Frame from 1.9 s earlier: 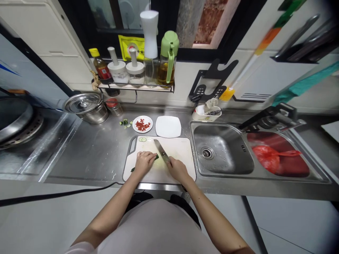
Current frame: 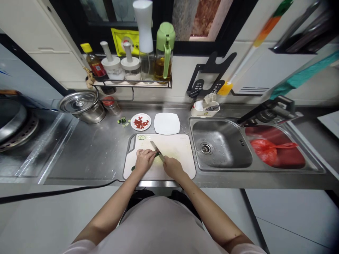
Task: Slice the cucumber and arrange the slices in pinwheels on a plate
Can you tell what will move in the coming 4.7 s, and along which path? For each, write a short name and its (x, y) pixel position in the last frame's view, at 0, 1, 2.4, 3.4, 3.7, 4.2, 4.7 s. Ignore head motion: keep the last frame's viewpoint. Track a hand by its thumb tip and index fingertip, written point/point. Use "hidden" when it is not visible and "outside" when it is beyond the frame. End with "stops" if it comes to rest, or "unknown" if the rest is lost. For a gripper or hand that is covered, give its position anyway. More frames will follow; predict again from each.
kitchen knife with black handle: (160, 155) (160, 156) (159, 153) (159, 154) (161, 157) (165, 156) (175, 160)
right hand: (166, 162)/(165, 161) (166, 163)/(164, 162) (163, 159)/(162, 158) (164, 160)/(163, 159) (166, 163)/(165, 162) (171, 164)/(170, 163) (175, 162)/(172, 157)

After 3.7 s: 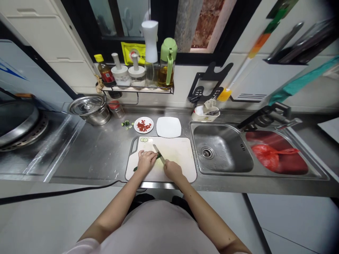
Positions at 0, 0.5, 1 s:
kitchen knife with black handle: (162, 159) (167, 158) (176, 162)
right hand: (167, 165)/(166, 164) (173, 165)/(171, 165) (176, 164)/(173, 159)

